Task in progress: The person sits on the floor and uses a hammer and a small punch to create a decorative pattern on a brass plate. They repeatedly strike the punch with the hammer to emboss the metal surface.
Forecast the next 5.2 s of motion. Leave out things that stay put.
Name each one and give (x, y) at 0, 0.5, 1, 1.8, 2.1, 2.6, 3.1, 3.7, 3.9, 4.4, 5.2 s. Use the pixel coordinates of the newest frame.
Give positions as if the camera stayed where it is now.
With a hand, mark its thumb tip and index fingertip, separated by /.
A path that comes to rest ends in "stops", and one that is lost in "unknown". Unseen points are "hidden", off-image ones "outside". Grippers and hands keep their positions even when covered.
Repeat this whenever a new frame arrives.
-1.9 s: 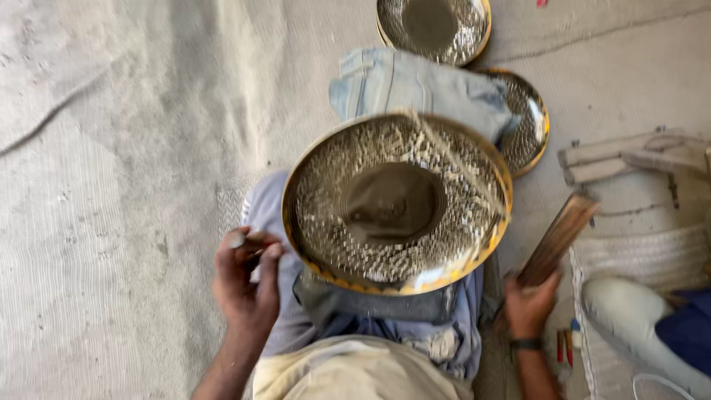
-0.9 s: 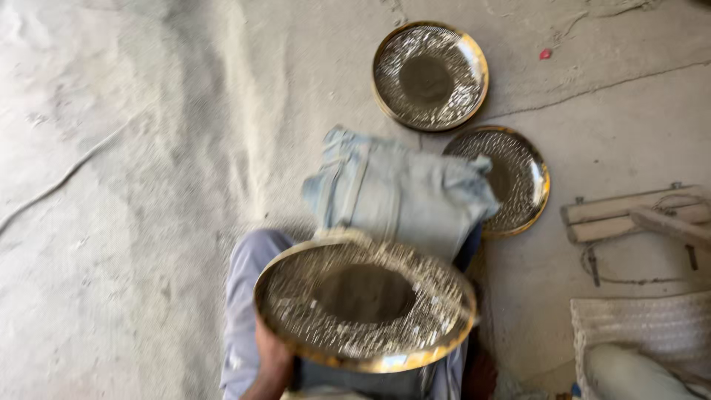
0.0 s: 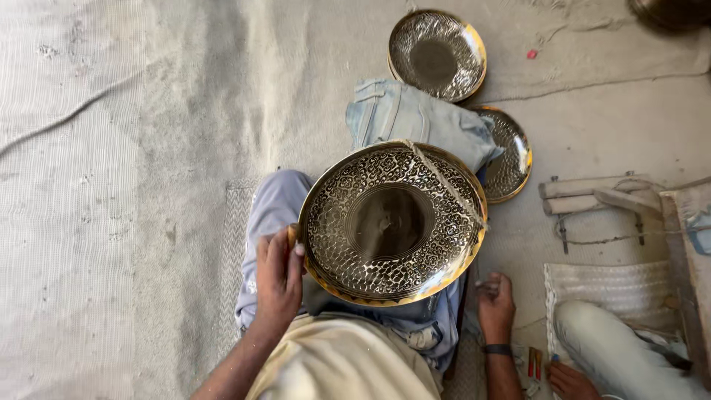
large patterned brass plate: (391, 223) (381, 236) (384, 227) stops
long wooden mallet: hidden hidden (475, 316) (467, 295) (478, 272) (483, 277) (475, 275) (474, 265) (471, 269) (468, 284) (476, 249)
small punch with red band: (293, 238) (288, 248) (324, 278) (374, 266) stops
left hand: (297, 248)/(292, 229) (298, 240)/(287, 234) (333, 289)/(327, 272) (380, 280)/(373, 252) (379, 278)/(373, 251) (380, 282)/(374, 255) (381, 282)/(376, 253) (378, 280)/(377, 254) (379, 281)/(377, 255) (372, 274)/(369, 254) (377, 284)/(370, 256)
right hand: (479, 283)/(489, 274) (448, 278)/(443, 275) (473, 304)/(478, 293) (474, 312)/(477, 271) (479, 290)/(467, 243) (493, 293)/(476, 253) (481, 297)/(474, 252) (480, 294)/(485, 248) (484, 298)/(485, 252) (479, 312)/(474, 262) (469, 279)/(475, 242)

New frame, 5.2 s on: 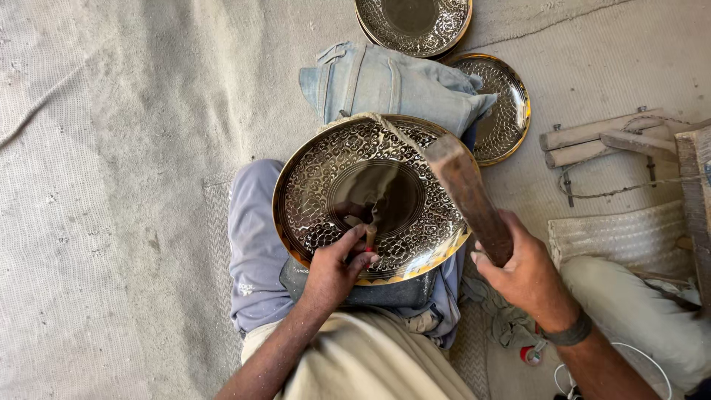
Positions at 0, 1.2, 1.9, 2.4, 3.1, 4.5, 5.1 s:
long wooden mallet: (483, 220) (470, 254) (469, 259) (481, 250) (472, 262) (465, 267) (441, 245)
small punch with red band: (370, 240) (372, 243) (375, 244) (371, 239) (363, 238) (359, 241) (332, 236)
left hand: (374, 258)/(366, 228) (374, 258)/(370, 229) (378, 261)/(371, 228) (371, 257)/(365, 227) (366, 252)/(358, 224) (360, 255)/(360, 228) (341, 248)/(328, 227)
right hand: (475, 253)/(482, 211) (483, 278)/(474, 223) (478, 285)/(474, 234) (485, 277)/(495, 231) (479, 283)/(474, 232) (471, 287)/(465, 233) (448, 260)/(440, 213)

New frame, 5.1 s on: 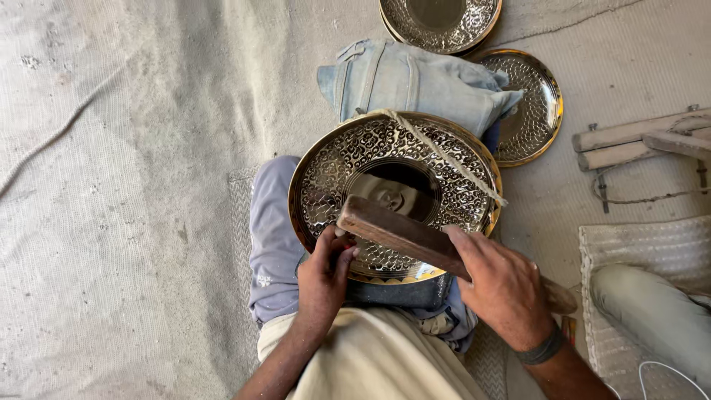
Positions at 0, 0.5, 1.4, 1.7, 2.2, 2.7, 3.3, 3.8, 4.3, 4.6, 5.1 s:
long wooden mallet: (453, 254) (480, 241) (473, 240) (472, 242) (477, 238) (478, 242) (474, 244) (476, 254) (478, 208) (479, 208) (481, 217)
right hand: (460, 269)/(453, 221) (483, 238)/(451, 204) (475, 234)/(456, 196) (478, 247)/(456, 205) (485, 238)/(454, 203) (485, 251)/(454, 208) (469, 256)/(456, 206) (474, 269)/(460, 212) (463, 233)/(475, 191) (464, 237)/(474, 193) (467, 240)/(477, 196)

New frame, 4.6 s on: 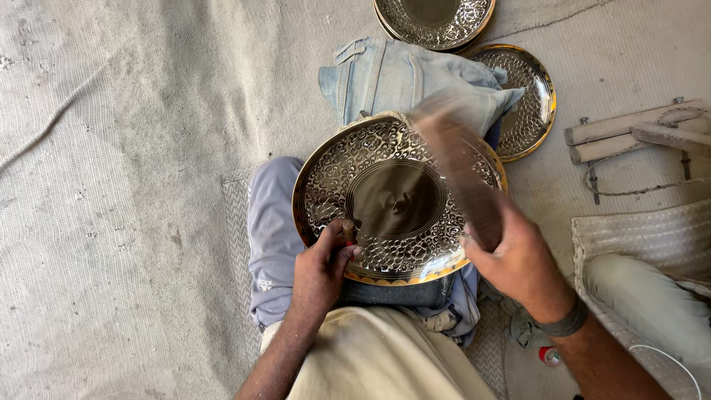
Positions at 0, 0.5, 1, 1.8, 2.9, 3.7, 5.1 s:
large patterned brass plate: (399, 199) (399, 199) (399, 199) (399, 199) (396, 228) (386, 239) (386, 239)
long wooden mallet: (478, 206) (480, 215) (478, 242) (460, 242) hidden hidden (502, 301)
small punch with red band: (349, 234) (348, 232) (349, 236) (349, 235) (452, 86) (284, 88) (427, 257)
left hand: (356, 249)/(344, 223) (354, 248)/(344, 223) (354, 249)/(345, 222) (352, 247)/(348, 221) (450, 95)/(464, 74) (286, 93)/(280, 43) (417, 265)/(446, 243)
right hand: (464, 235)/(473, 191) (467, 238)/(475, 193) (466, 255)/(462, 209) (463, 262)/(458, 211) (465, 221)/(465, 209) (497, 241)/(486, 230) (487, 317)/(507, 292)

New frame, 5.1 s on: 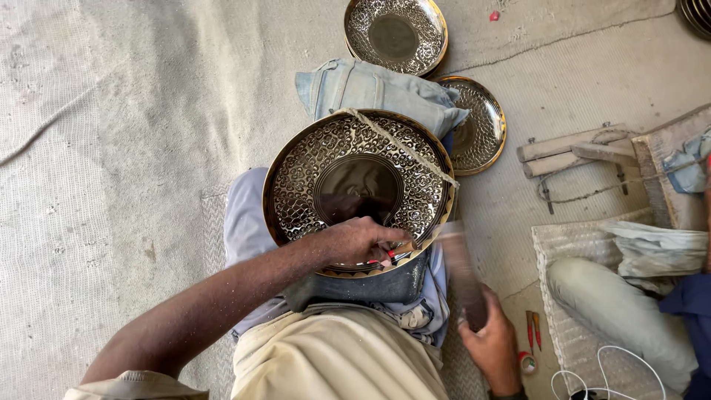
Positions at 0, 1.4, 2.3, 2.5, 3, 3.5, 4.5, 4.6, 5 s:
long wooden mallet: (471, 300) (488, 296) (480, 280) (483, 280) (474, 281) (504, 264) (465, 279) (474, 275) (467, 271)
small punch with red band: (398, 251) (395, 247) (395, 243) (396, 241) (394, 238) (394, 232) (391, 233) (392, 232) (387, 228)
left hand: (389, 259)/(414, 237) (391, 260)/(410, 238) (388, 256)/(409, 231) (386, 256)/(406, 231) (386, 249)/(408, 225) (387, 246)/(402, 220) (384, 243)/(403, 221) (384, 244)/(404, 222) (388, 241)/(398, 214)
right hand: (459, 317)/(475, 290) (461, 314)/(486, 276) (465, 305)/(484, 276) (464, 303)/(482, 270) (468, 300)/(489, 264) (466, 285)/(487, 246) (467, 297)/(486, 255) (471, 302)/(481, 259) (466, 296)/(484, 252)

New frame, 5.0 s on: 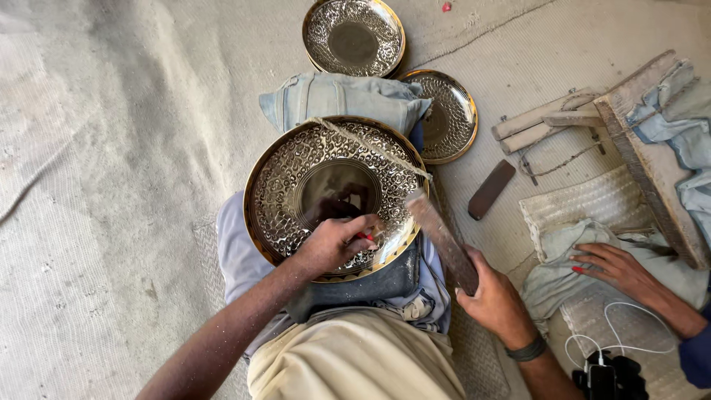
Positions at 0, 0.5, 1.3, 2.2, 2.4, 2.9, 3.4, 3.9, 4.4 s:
long wooden mallet: (458, 264) (455, 259) (491, 263) (451, 267) (459, 266) (453, 268) (484, 267) (467, 267) (454, 268)
small punch with red band: (371, 234) (377, 233) (377, 230) stops
left hand: (374, 246)/(380, 219) (374, 247)/(384, 219) (373, 243)/(385, 217) (376, 246)/(393, 217) (375, 244)/(393, 216) (376, 242)/(390, 215) (379, 243)/(393, 215) stops
right hand: (461, 289)/(471, 243) (461, 279)/(474, 236) (464, 276)/(486, 252) (451, 287)/(469, 251) (453, 286)/(467, 251) (460, 289)/(476, 252) (457, 284)/(470, 254) (455, 287)/(472, 256) (457, 288)/(476, 255)

